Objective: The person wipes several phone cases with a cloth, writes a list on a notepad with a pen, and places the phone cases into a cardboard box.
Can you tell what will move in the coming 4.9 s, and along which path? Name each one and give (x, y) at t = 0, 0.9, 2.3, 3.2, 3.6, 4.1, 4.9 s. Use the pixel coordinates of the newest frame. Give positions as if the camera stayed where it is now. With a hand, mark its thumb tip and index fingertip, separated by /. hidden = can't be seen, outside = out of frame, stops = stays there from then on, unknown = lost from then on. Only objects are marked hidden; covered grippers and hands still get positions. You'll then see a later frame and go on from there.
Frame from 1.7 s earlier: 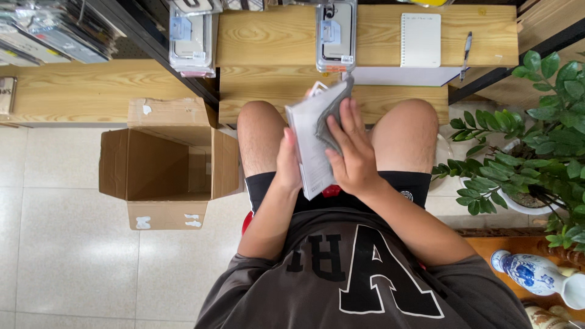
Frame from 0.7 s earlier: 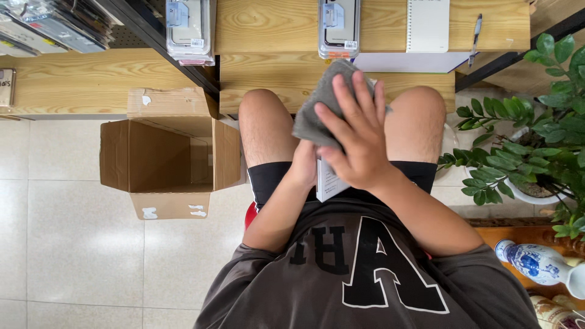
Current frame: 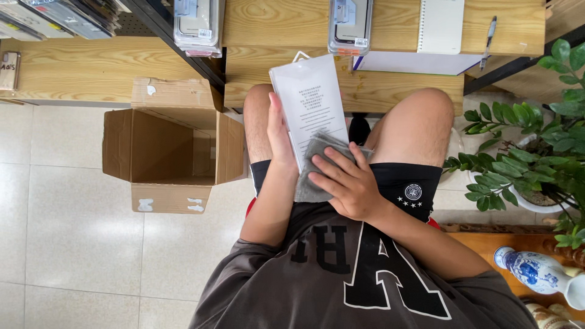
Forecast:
white phone case in clear packaging: (310, 114) (328, 110) (341, 47) (359, 1) (359, 1) (359, 1) (358, 7)
gray cloth: (322, 166) (341, 170) (355, 141) (367, 107) (334, 70) (298, 22) (290, 14)
left hand: (272, 95)/(315, 78) (354, 123)/(297, 74) (322, 31)/(321, 28) (340, 23)/(337, 12) (318, 66)/(314, 64) outside/(276, 8) (340, 25)/(335, 10)
right hand: (324, 187)/(306, 175) (350, 157)/(346, 143) (352, 124)/(352, 122) (386, 97)/(379, 99) (368, 70)/(360, 62) (386, 74)/(377, 71) (377, 30)/(375, 24)

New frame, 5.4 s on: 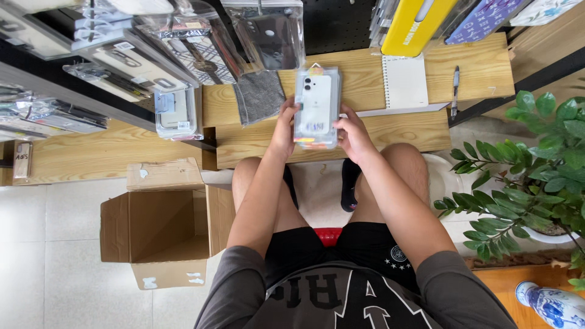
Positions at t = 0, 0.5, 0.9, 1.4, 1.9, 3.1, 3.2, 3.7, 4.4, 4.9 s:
white phone case in clear packaging: (316, 104) (284, 198) (276, 213) (294, 202) (249, 193) (253, 200) (258, 202) (285, 221) (285, 218) (267, 227)
stack of packaged phone cases: (317, 108) (276, 198) (269, 215) (289, 203) (254, 183) (255, 184) (260, 188) (292, 219) (294, 218) (276, 231)
yellow rubber band: hidden hidden hidden hidden hidden hidden (301, 134) (318, 176) (321, 182) (321, 184)
left hand: (298, 104)/(294, 96) (285, 214)/(245, 171) (269, 225)/(243, 190) (279, 188)/(277, 171) (226, 178)/(250, 169) (232, 180)/(259, 165) (229, 181)/(255, 169) (268, 192)/(294, 186) (272, 191)/(294, 185) (257, 201)/(298, 181)
right hand: (332, 123)/(335, 105) (290, 211)/(294, 168) (289, 224)/(293, 180) (311, 191)/(310, 166) (318, 142)/(316, 139) (301, 135)/(300, 131) (302, 131)/(302, 127) (320, 177)/(322, 169) (323, 180)/(333, 179) (331, 180)/(334, 171)

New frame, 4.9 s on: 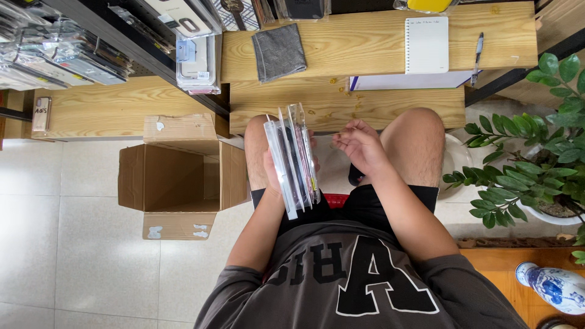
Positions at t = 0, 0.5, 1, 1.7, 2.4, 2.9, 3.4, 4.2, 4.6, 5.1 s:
white phone case in clear packaging: (280, 169) (294, 178) (326, 195) (315, 186) (320, 174) (304, 185) (272, 186) (297, 178) (299, 180) (304, 179)
stack of packaged phone cases: (292, 162) (304, 171) (327, 190) (318, 181) (316, 167) (301, 169) (269, 174) (304, 172) (312, 173) (318, 172)
yellow rubber band: (335, 139) (349, 153) (337, 172) (318, 181) (322, 175) hidden hidden (304, 182) (312, 185) (314, 184)
left hand: (271, 145)/(312, 130) (282, 151)/(308, 147) (328, 184)/(319, 169) (306, 169)/(306, 163) (314, 175)/(285, 146) (306, 193)/(269, 150) (270, 198)/(243, 167) (286, 163)/(310, 160) (290, 166)/(313, 163) (296, 166)/(315, 162)
right hand: (345, 135)/(348, 126) (346, 163)/(351, 119) (334, 203)/(319, 142) (345, 196)/(330, 188) (325, 157)/(321, 145) (312, 184)/(317, 148) (284, 199)/(286, 151) (316, 184)/(318, 158) (317, 187)/(312, 170) (310, 202)/(309, 175)

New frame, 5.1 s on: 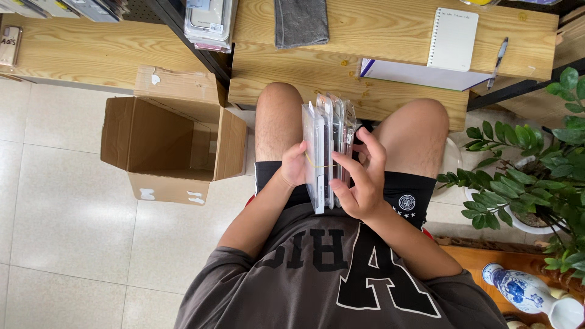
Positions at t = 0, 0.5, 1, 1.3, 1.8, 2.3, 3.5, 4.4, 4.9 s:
white phone case in clear packaging: (313, 159) (321, 159) (341, 140) (348, 136) (367, 87) (379, 27) (379, 2) stops
stack of packaged phone cases: (328, 154) (335, 152) (341, 134) (347, 131) (368, 85) (380, 27) (379, 2) stops
yellow rubber band: (322, 165) (321, 161) (338, 141) (344, 139) (362, 87) (373, 33) (376, 19) stops
white spiral notepad: (452, 39) (452, 39) (452, 39) (452, 39) (452, 39) (452, 39) (452, 39) (360, 66) (361, 71)
ballpoint pen: (497, 63) (497, 63) (497, 63) (497, 63) (497, 63) (497, 63) (471, 54) (410, 95) (451, 5)
left hand: (305, 144)/(325, 143) (315, 143)/(329, 135) (322, 132)/(311, 103) (326, 129)/(315, 102) (342, 77)/(333, 64) (360, 48)/(344, 38) (354, 40)/(339, 44) (337, 35)/(394, 32) (338, 40)/(373, 38)
right hand: (332, 181)/(334, 154) (330, 183)/(331, 156) (355, 142)/(362, 114) (364, 137)/(365, 113) (374, 106)/(384, 83) (380, 50)/(391, 27) (431, 82)/(456, 53) (360, 120)/(388, 91) (382, 32)/(406, 29)

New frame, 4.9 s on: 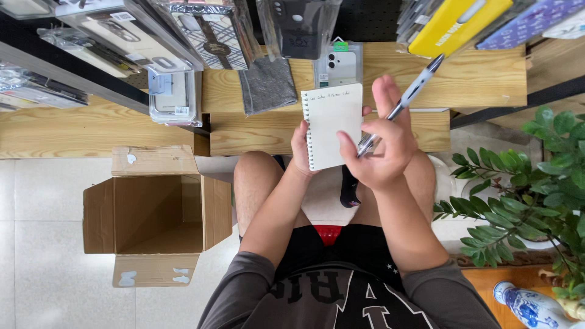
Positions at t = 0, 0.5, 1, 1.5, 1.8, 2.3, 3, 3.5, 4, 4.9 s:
white spiral notepad: (334, 126) (331, 136) (341, 145) (346, 152) (348, 156) (349, 156) (348, 158) (348, 159) (348, 159) (294, 130)
ballpoint pen: (402, 104) (368, 119) (362, 133) (366, 141) (368, 146) (364, 143) (362, 142) (363, 142) (365, 142) (417, 126)
left hand: (302, 115)/(338, 107) (300, 118)/(335, 108) (311, 120)/(343, 114) (310, 129)/(349, 103) (311, 127)/(357, 100) (311, 128)/(357, 103) (312, 129)/(355, 108) (312, 130)/(355, 109) (312, 131)/(356, 109) (251, 114)/(300, 79)
right hand: (338, 132)/(361, 129) (388, 133)/(356, 101) (341, 127)/(334, 113) (331, 128)/(336, 127) (336, 129)/(340, 135) (336, 123)/(343, 134) (331, 122)/(337, 133) (332, 122)/(338, 133) (335, 120)/(343, 135) (394, 109)/(398, 123)

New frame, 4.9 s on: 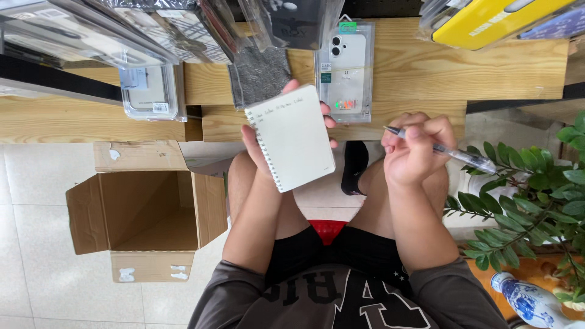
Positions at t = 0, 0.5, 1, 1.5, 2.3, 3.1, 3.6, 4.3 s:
white spiral notepad: (292, 138) (344, 168) (342, 168) (335, 164) (340, 167) stops
ballpoint pen: (439, 149) (388, 179) (386, 175) (374, 169) (368, 174) (371, 173) (374, 175) (375, 176)
left hand: (239, 131)/(298, 84) (309, 148)/(358, 118) (307, 150)/(356, 116) (299, 151)/(354, 108) (306, 158)/(360, 113) stops
right hand: (411, 126)/(414, 141) (346, 159)/(348, 162) (342, 158)/(348, 158) (337, 148)/(344, 153) (334, 150)/(339, 154) (335, 147)/(342, 156) (341, 147)/(346, 158) (340, 148)/(347, 160)

